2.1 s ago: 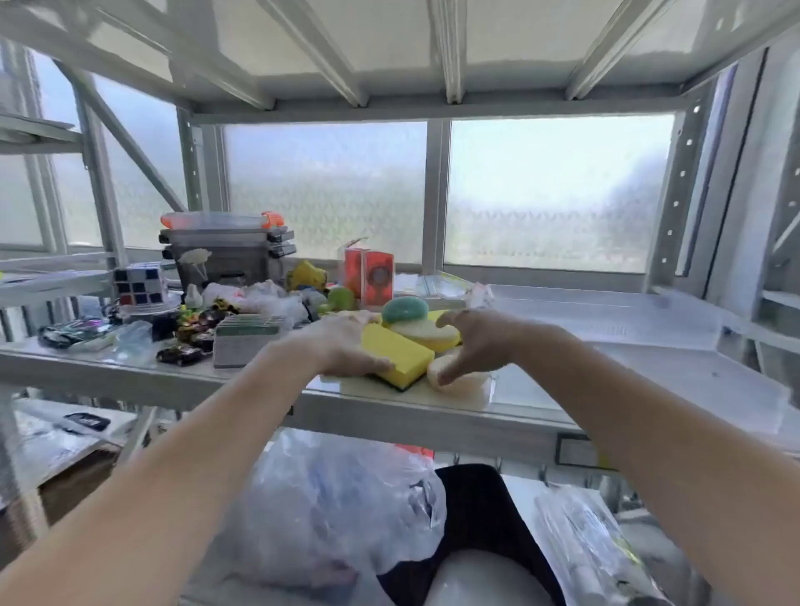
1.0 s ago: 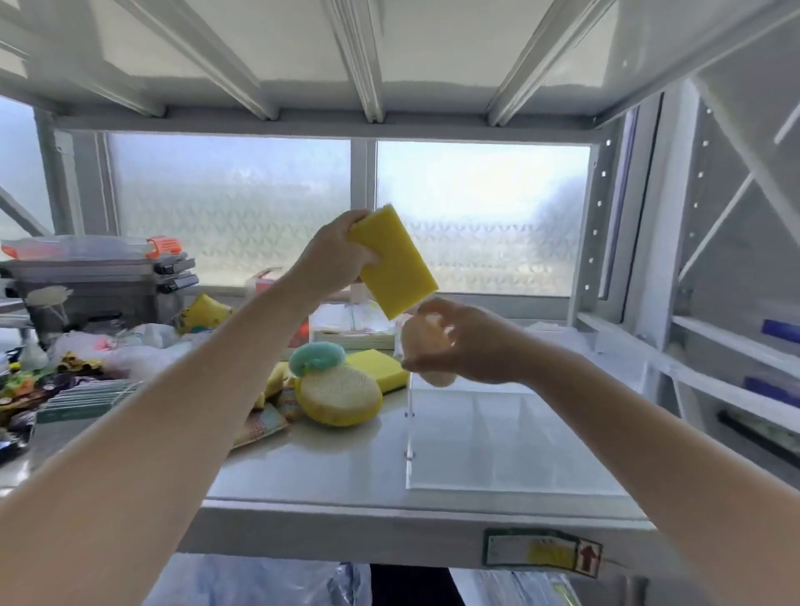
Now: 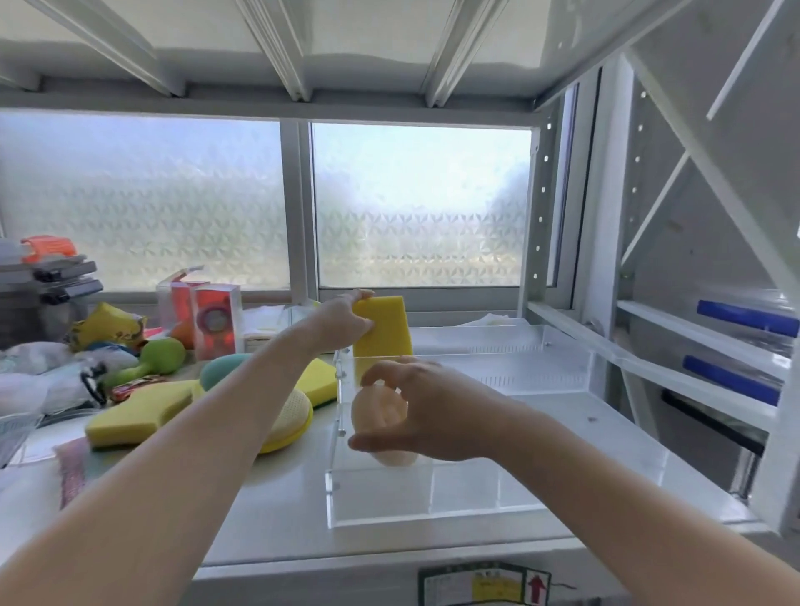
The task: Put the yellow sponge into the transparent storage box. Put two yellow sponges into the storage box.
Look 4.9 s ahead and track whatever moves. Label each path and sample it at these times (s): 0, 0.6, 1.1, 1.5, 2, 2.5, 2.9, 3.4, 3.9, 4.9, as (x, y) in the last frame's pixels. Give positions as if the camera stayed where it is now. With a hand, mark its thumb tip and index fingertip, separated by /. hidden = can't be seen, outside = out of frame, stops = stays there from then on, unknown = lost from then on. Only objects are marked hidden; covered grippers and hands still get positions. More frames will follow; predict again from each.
beige round sponge: (382, 422) (371, 462) stops
yellow wavy sponge: (140, 414) (140, 414) (123, 423) (149, 406) (132, 299) (368, 267) (535, 355) (554, 402) (539, 427) (526, 430)
round yellow and cream sponge: (286, 419) (286, 419) (259, 414) (257, 411) (294, 353) (576, 324) (605, 390) (596, 415) (592, 433) (591, 432)
blue-green oval sponge: (225, 371) (225, 371) (225, 371) (225, 371) (225, 371) (225, 371) (225, 371) (225, 371) (225, 371) (288, 396)
left hand: (372, 318)/(374, 289) (325, 315)/(327, 313) (187, 385)/(150, 351) (192, 405)/(154, 363) (180, 306)/(122, 266) (384, 283)/(342, 226) (548, 370)/(489, 315) (556, 428)/(521, 347) (527, 444)/(513, 371) (149, 408)/(142, 393)
right hand: (344, 440)/(354, 377) (300, 408)/(303, 370) (208, 442)/(255, 372) (206, 454)/(254, 366) (236, 364)/(283, 294) (530, 291)/(568, 280) (599, 341)/(617, 344) (591, 373)/(592, 376) (581, 391)/(584, 395) (264, 385)/(264, 353)

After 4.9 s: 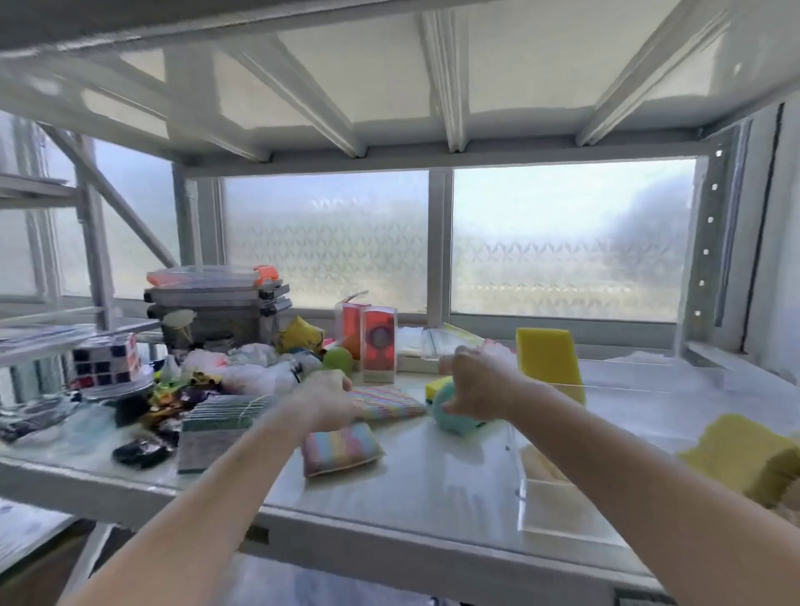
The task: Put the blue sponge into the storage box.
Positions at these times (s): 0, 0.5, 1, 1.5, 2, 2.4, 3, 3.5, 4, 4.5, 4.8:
blue-green oval sponge: (455, 409) (442, 413) (449, 376) (518, 328) (632, 416) (627, 472) stops
rainbow sponge with wide stripes: (340, 449) (351, 450) (360, 459) (406, 358) (539, 347) (534, 364) (542, 364) (680, 324) (699, 365) (680, 381) (680, 381)
left hand: (364, 403)/(352, 390) (376, 438)/(328, 399) (387, 445)/(326, 398) (391, 340)/(392, 298) (501, 316)/(513, 285) (500, 329)/(512, 300) (510, 326)/(521, 299) (632, 297)/(644, 268) (666, 337)/(679, 321) (613, 318)/(611, 289) (467, 333)/(461, 306)
right hand: (445, 396)/(440, 369) (442, 434)/(432, 396) (442, 405)/(439, 351) (508, 366)/(504, 302) (620, 433)/(610, 377) (622, 479)/(598, 422) (608, 425)/(601, 413) (741, 409)/(730, 393) (778, 414)/(763, 395) (760, 407)/(750, 388) (608, 361)/(601, 345)

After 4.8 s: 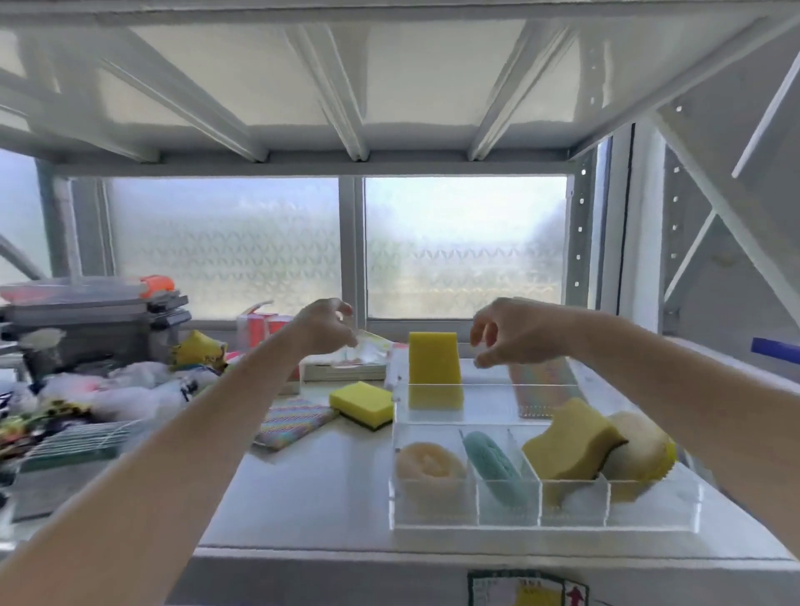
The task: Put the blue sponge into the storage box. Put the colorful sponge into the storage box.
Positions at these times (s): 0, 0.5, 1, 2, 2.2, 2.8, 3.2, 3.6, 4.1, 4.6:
rainbow sponge with diagonal stripes: (292, 422) (284, 416) (285, 416) (339, 326) (329, 323) (329, 335) (312, 338) (319, 340) (350, 326) (500, 289)
yellow sponge with green backing: (362, 405) (351, 408) (349, 406) (452, 313) (437, 321) (429, 343) (426, 341) (426, 342) (437, 346) (437, 346)
left hand: (355, 341)/(352, 314) (298, 429)/(271, 389) (298, 440)/(273, 398) (367, 352)/(309, 315) (358, 354)/(301, 316) (355, 361)/(301, 323) (340, 362)/(287, 325) (344, 365)/(294, 328) (376, 355)/(326, 321) (517, 324)/(456, 273)
right hand: (471, 361)/(469, 346) (331, 409)/(342, 400) (348, 415)/(362, 408) (422, 317)/(489, 302) (408, 327)/(474, 307) (397, 349)/(455, 331) (399, 351)/(462, 328) (393, 345)/(461, 342) (456, 304)/(494, 313) (643, 366)/(672, 347)

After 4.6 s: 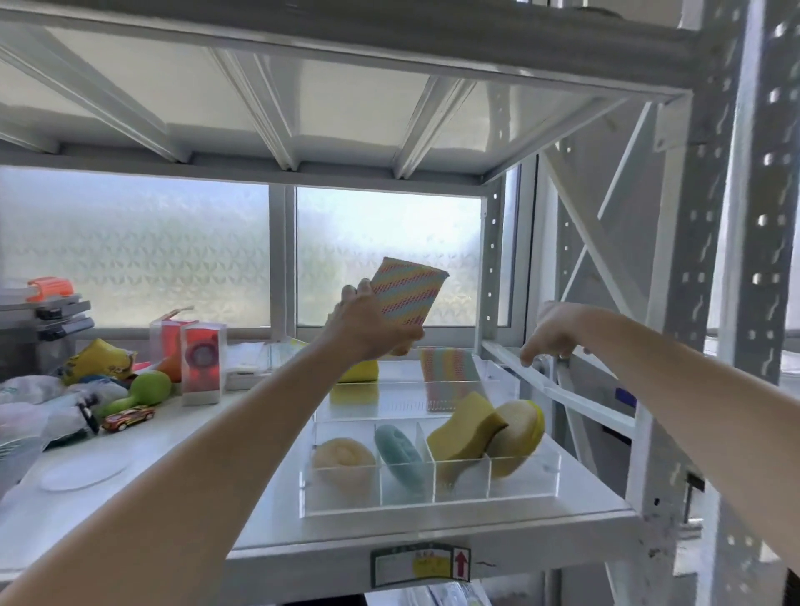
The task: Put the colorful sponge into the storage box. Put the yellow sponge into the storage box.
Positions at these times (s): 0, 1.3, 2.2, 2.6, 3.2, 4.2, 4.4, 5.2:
rainbow sponge with diagonal stripes: (405, 297) (472, 369) (460, 340) (469, 341) (463, 358) (423, 367) stops
yellow sponge with green backing: (359, 371) (359, 371) (359, 371) (359, 371) (359, 371) (350, 347) (352, 348) (369, 367)
left hand: (423, 329)/(373, 283) (457, 327)/(406, 311) (444, 366)/(445, 364) (454, 369)/(440, 363) (453, 375)/(447, 378) (340, 349)/(328, 355) (351, 353)/(338, 364) (333, 370)/(328, 321)
right hand: (523, 363)/(544, 347) (497, 357)/(514, 353) (461, 361)/(462, 362) (468, 368)/(465, 363) (463, 374)/(465, 375) (351, 350)/(370, 361) (350, 358)/(355, 375) (371, 368)/(361, 343)

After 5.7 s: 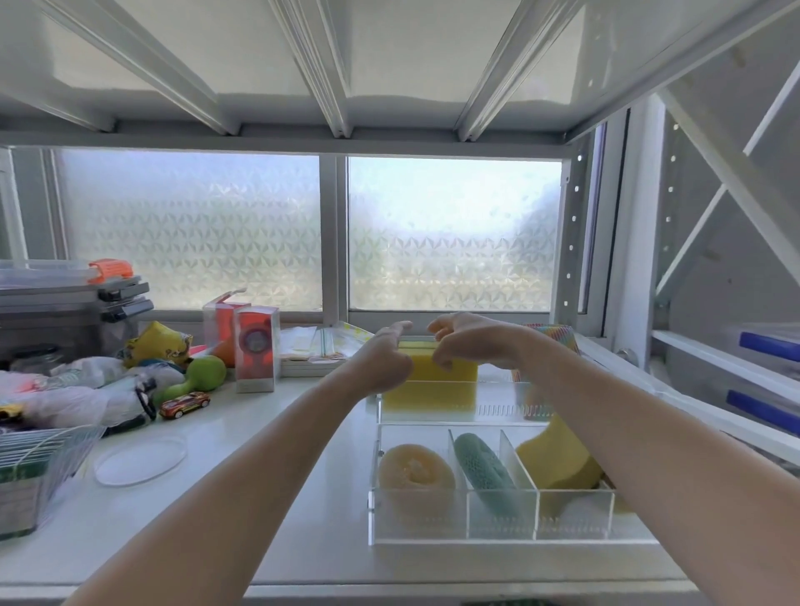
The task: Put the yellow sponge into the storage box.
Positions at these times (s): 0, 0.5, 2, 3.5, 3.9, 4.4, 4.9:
yellow rectangular sponge: (429, 372) (429, 371) (432, 348) stops
rainbow sponge with diagonal stripes: (546, 369) (546, 369) (572, 357) (562, 377) (558, 378) (552, 368) (552, 368)
left hand: (400, 368)/(407, 326) (406, 365)/(405, 332) (545, 333)/(544, 327) (536, 362)/(528, 342) (535, 364)/(523, 357) (551, 355)/(555, 318) (640, 457)/(618, 384)
right hand: (444, 368)/(427, 338) (448, 367)/(438, 353) (556, 365)/(545, 362) (571, 351)/(552, 353) (567, 357)/(550, 360) (568, 349)/(560, 323) (622, 410)/(619, 375)

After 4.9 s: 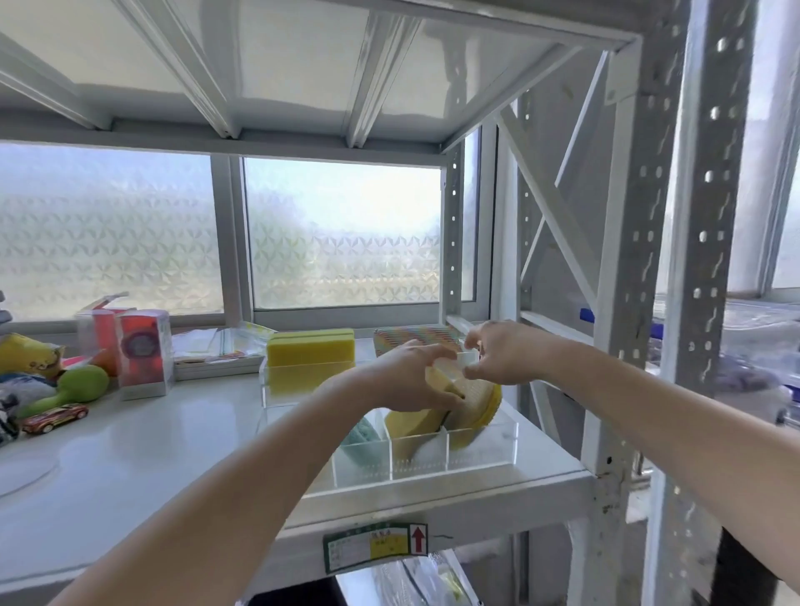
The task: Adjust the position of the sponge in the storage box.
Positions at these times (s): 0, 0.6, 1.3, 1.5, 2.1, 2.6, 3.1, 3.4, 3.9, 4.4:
beige round sponge: (314, 421) (314, 421) (314, 421) (305, 429) (279, 453) (277, 455) (272, 453) (267, 440) (296, 433) (291, 439)
yellow wavy sponge: (416, 419) (428, 405) (432, 409) (423, 412) (410, 428) stops
round yellow and cream sponge: (475, 405) (474, 406) (481, 412) (468, 425) stops
blue-green oval sponge: (362, 442) (362, 442) (362, 442) (362, 442) (358, 434) (358, 433) (352, 430) (353, 427) (365, 430) (368, 428)
left hand: (466, 403)/(459, 351) (463, 420)/(457, 365) (467, 418)/(462, 369) (454, 399)/(443, 339) (304, 448)/(311, 413) (306, 465)/(315, 421) (310, 461)/(309, 425) (314, 441)/(321, 412) (331, 438)/(341, 397) (336, 439)/(337, 401)
right hand: (457, 370)/(462, 344) (459, 390)/(456, 366) (470, 401)/(471, 391) (454, 374)/(454, 355) (326, 443)/(323, 399) (331, 441)/(326, 401) (328, 439)/(326, 399) (336, 430)/(338, 393) (358, 434)/(360, 399) (362, 429)/(359, 393)

